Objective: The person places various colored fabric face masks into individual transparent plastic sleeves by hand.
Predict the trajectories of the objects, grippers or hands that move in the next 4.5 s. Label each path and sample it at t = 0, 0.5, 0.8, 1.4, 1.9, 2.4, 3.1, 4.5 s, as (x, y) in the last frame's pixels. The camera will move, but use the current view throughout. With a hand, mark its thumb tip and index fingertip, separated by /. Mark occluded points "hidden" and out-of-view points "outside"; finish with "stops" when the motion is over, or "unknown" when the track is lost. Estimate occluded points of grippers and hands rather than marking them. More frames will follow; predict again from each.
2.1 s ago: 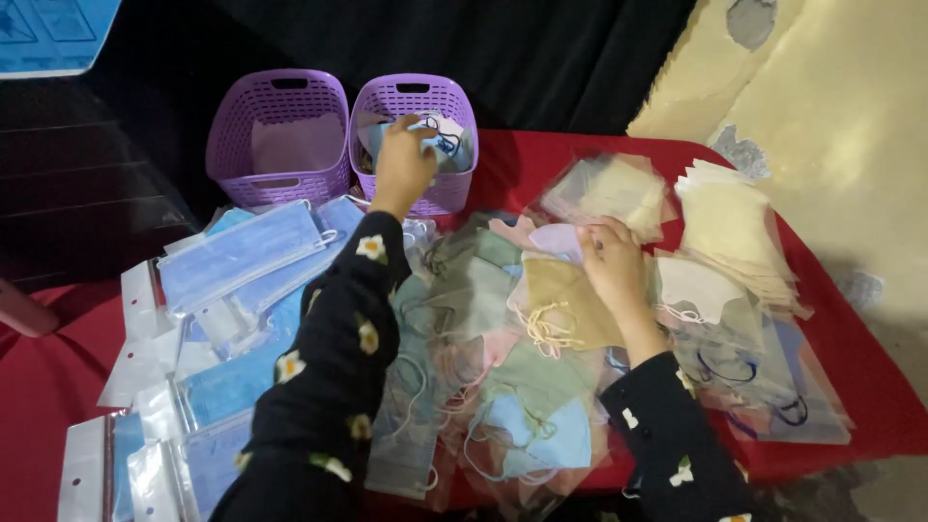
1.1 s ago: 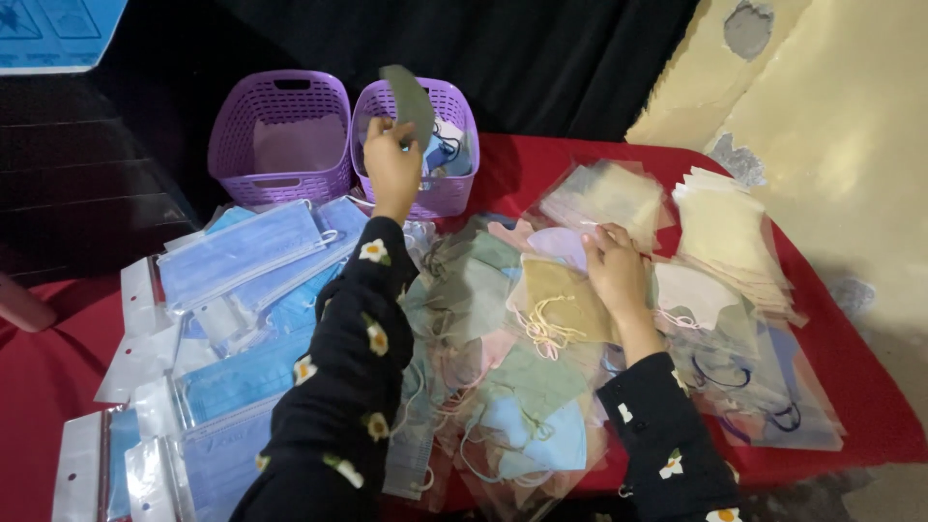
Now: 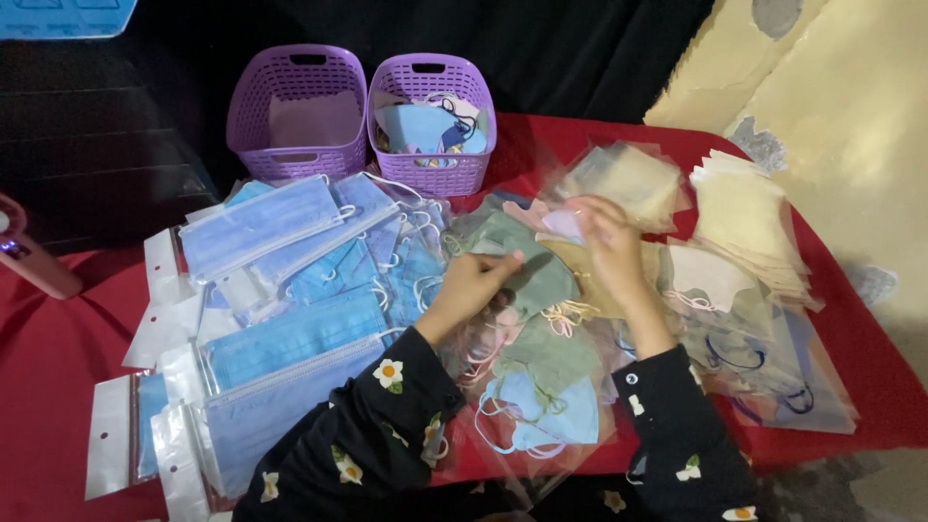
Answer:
sage green fabric mask: (528, 265) (517, 261) (521, 267) (546, 239) (529, 255) (525, 262) (510, 242) (513, 227)
clear plastic sleeve: (568, 218) (514, 246) (499, 250) (467, 230) (486, 237) (502, 241) (497, 228) (509, 214)
left hand: (524, 257)/(520, 269) (492, 234)/(485, 228) (489, 222)/(480, 213) (435, 201)/(401, 178) (457, 208)/(425, 188) (494, 229)/(464, 193) (476, 225)/(428, 169) (500, 232)/(469, 177)
right hand: (580, 215)/(568, 205) (533, 245)/(548, 235) (538, 269)/(553, 259) (577, 223)/(575, 216) (548, 231)/(543, 231) (541, 232)/(539, 236) (535, 239)/(543, 219) (532, 241)/(534, 236)

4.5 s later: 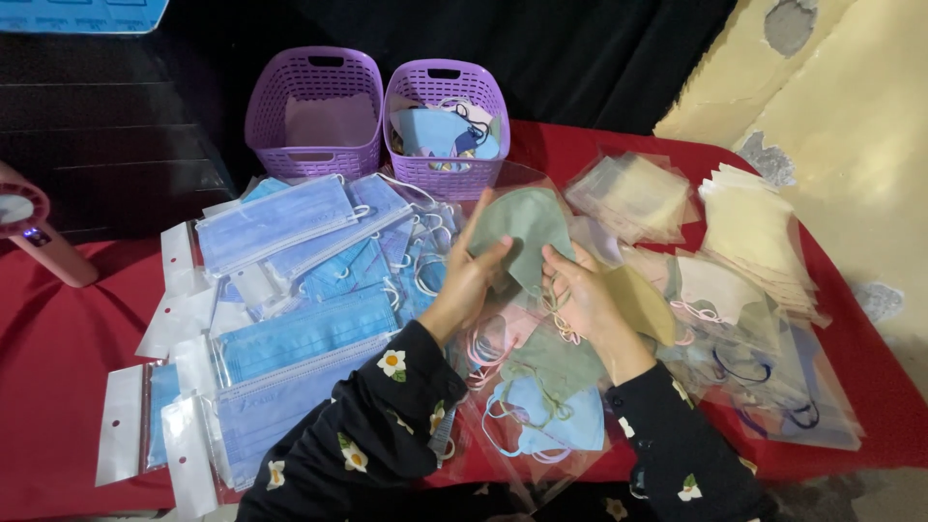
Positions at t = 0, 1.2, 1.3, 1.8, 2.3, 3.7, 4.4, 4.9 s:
sage green fabric mask: (523, 233) (528, 225) (522, 228) (523, 222) (516, 253) (510, 258) (510, 258) hidden
light blue fabric mask: (432, 130) (432, 130) (432, 130) (432, 130) (432, 130) (450, 125) (517, 164) (532, 258)
clear plastic sleeve: (519, 220) (526, 200) (523, 203) (525, 212) (516, 253) (510, 258) (510, 258) hidden
clear plastic sleeve: hidden hidden hidden hidden hidden (610, 195) (605, 195) (532, 148)
left hand: (511, 237)/(482, 183) (523, 245)/(503, 261) (520, 247)/(504, 269) (524, 245)/(522, 260) (506, 276)/(489, 198) (443, 133)/(422, 123) (524, 188)/(516, 193) (523, 197)/(480, 184)
right hand: (542, 247)/(544, 243) (546, 242)/(555, 253) (540, 248)/(549, 258) (545, 235)/(549, 250) (644, 202)/(637, 198) (618, 221)/(635, 208) (624, 218)/(642, 199) (556, 229)/(548, 200)

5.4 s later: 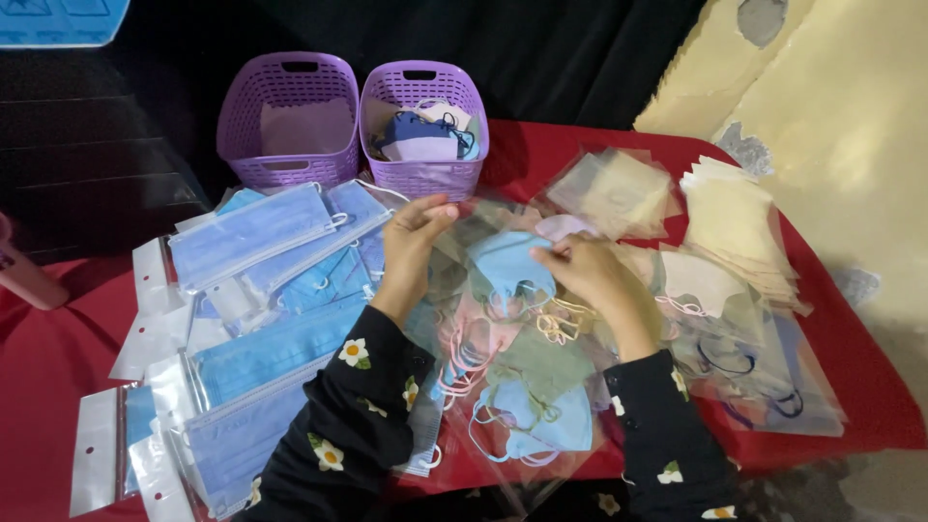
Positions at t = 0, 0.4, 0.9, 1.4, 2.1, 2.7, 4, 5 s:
light blue fabric mask: (510, 261) (529, 229) (547, 208) (511, 227) (503, 234) (492, 241) (499, 233) (495, 223)
clear plastic sleeve: (478, 235) (458, 229) (455, 220) (466, 221) (480, 230) (482, 225) (491, 221) (491, 209)
left hand: (458, 210)/(445, 192) (434, 194)/(419, 185) (428, 194)/(415, 189) (433, 197)/(421, 191) (450, 200)/(437, 188) (442, 204)/(449, 172) (493, 230)/(490, 192) (508, 231)/(494, 209)
right hand: (531, 253)/(555, 260) (560, 214)/(566, 220) (592, 209)/(593, 191) (550, 220)/(550, 207) (540, 225)/(542, 227) (529, 228)/(528, 232) (529, 227)/(526, 237) (528, 228)/(524, 222)

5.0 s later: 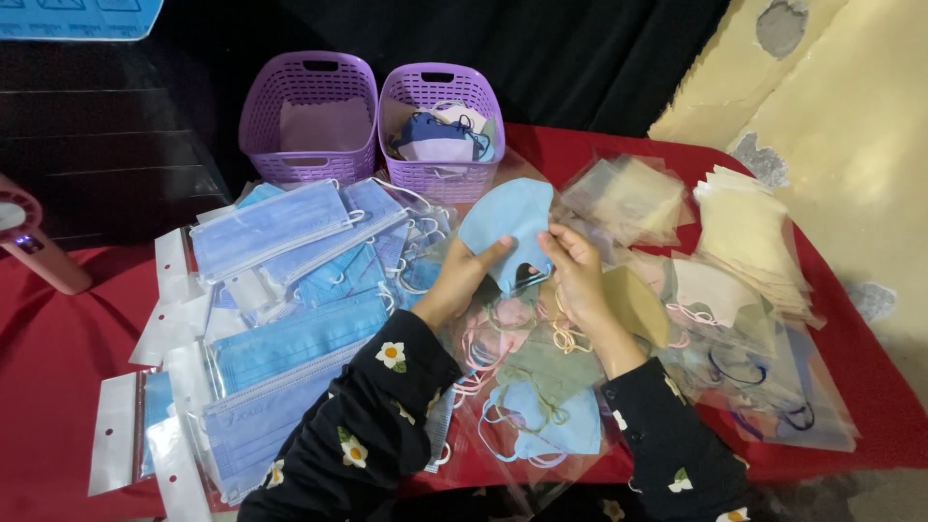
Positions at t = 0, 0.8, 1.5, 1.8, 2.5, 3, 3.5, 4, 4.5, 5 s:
light blue fabric mask: (509, 226) (506, 217) (504, 213) (519, 239) (520, 252) (541, 229) stops
lavender fabric mask: (436, 149) (436, 149) (436, 149) (436, 149) (449, 152) (454, 154) (456, 121) (490, 31) (536, 294) (539, 293)
clear plastic sleeve: (506, 212) (504, 205) (505, 202) (516, 233) (520, 252) (541, 229) stops
left hand: (523, 234)/(509, 212) (520, 233)/(512, 215) (538, 254)/(524, 225) (470, 209)/(416, 181) (466, 113)/(471, 92) (450, 154)/(415, 123) (427, 118)/(428, 103) (451, 47)/(404, 0) (522, 263)/(526, 254) (518, 263)/(525, 257)
right hand: (542, 233)/(538, 226) (535, 238)/(533, 225) (541, 231)/(539, 212) (564, 228)/(562, 213) (509, 275)/(502, 247) (512, 275)/(504, 245) (509, 273)/(506, 246) (533, 230)/(534, 216) (589, 226)/(601, 217) (596, 227)/(601, 219)

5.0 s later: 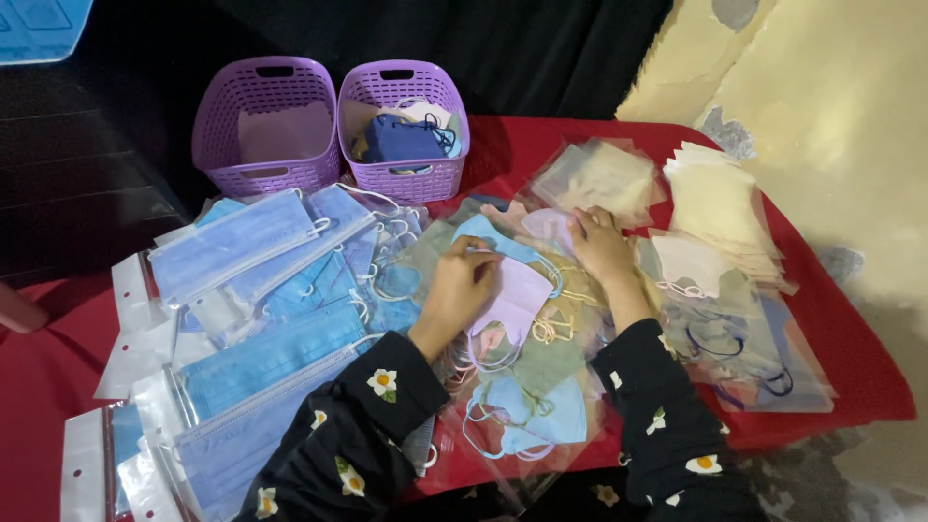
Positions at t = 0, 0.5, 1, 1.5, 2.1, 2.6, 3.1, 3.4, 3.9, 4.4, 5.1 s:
lavender fabric mask: (515, 296) (513, 295) (513, 295) (504, 297) (502, 269) (504, 252) (499, 263) (498, 266) (489, 258) (492, 246) (491, 232)
clear plastic sleeve: (592, 181) (590, 177) (497, 189) (471, 237) (468, 242) (466, 242) (471, 244) (467, 235) (481, 238) (487, 232) (489, 219)
left hand: (493, 266)/(499, 259) (497, 265)/(499, 257) (457, 219)/(438, 195) (453, 235)/(409, 198) (450, 220)/(412, 191) (447, 215)/(411, 190) (454, 219)/(417, 190) (465, 226)/(428, 193) (472, 233)/(445, 188) (470, 230)/(435, 177) (475, 232)/(445, 183)
right hand: (570, 219)/(575, 211) (578, 200)/(590, 176) (542, 219)/(527, 200) (526, 291)/(536, 269) (525, 248)/(526, 244) (532, 228)/(534, 234) (520, 238)/(520, 242) (515, 235)/(514, 238) (507, 244)/(503, 241) (519, 230)/(514, 227) (526, 221)/(535, 217)

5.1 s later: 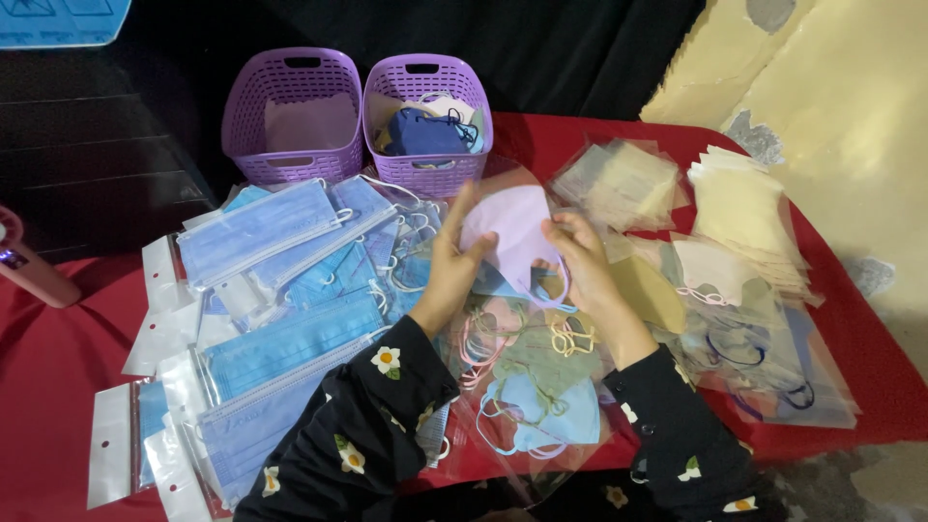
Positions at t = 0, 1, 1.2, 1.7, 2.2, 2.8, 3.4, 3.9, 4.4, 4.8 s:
lavender fabric mask: (510, 231) (513, 214) (518, 220) (518, 217) (521, 208) (510, 218) (523, 212) (463, 183) (491, 232) (511, 266)
clear plastic sleeve: (508, 218) (511, 204) (516, 206) (518, 197) (520, 187) (511, 202) (522, 204) (477, 190) (502, 266) (511, 266)
left hand: (493, 230)/(465, 179) (506, 234)/(498, 205) (514, 232)/(514, 213) (517, 232)/(518, 220) (538, 253)/(529, 240) (538, 226)/(529, 240) (546, 266)/(544, 256) (457, 203)/(463, 207) (486, 228)/(468, 176) (458, 113)/(450, 78)
right hand: (545, 220)/(554, 217) (530, 231)/(529, 216) (528, 232)/(527, 220) (528, 234)/(532, 221) (540, 223)/(540, 226) (542, 224)/(524, 220) (558, 218)/(535, 213) (570, 214)/(556, 192) (500, 287)/(495, 247) (490, 287)/(493, 249)

